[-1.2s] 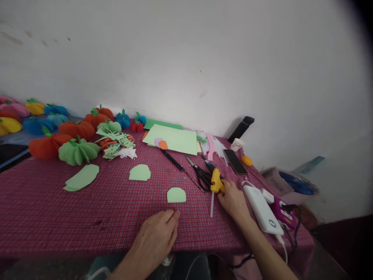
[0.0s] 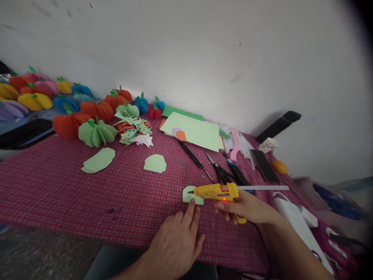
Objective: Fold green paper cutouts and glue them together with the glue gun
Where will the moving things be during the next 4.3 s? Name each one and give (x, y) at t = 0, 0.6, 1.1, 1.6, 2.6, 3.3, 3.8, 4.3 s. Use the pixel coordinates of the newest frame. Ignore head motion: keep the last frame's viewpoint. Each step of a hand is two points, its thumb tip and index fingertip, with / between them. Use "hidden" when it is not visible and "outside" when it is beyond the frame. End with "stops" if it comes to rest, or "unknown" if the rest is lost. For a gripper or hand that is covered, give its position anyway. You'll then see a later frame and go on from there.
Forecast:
yellow hot glue gun: (221, 192) (218, 191) (216, 193) (215, 193) (213, 187) (214, 193) (214, 189) (214, 186)
right hand: (216, 206)/(217, 210) (214, 206)/(216, 207) (211, 207)/(214, 208) (210, 206)/(212, 207) (208, 198)/(214, 205) (211, 209)/(213, 209) (209, 202)/(213, 205) (210, 196)/(215, 201)

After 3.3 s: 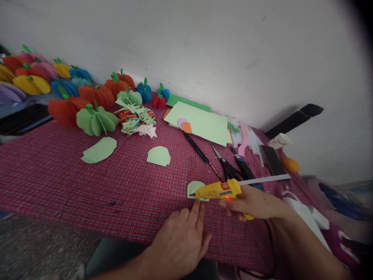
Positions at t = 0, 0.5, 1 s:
yellow hot glue gun: (223, 191) (222, 186) (223, 183)
right hand: (219, 207)/(219, 206) (217, 199)/(220, 203) (218, 194)/(222, 199)

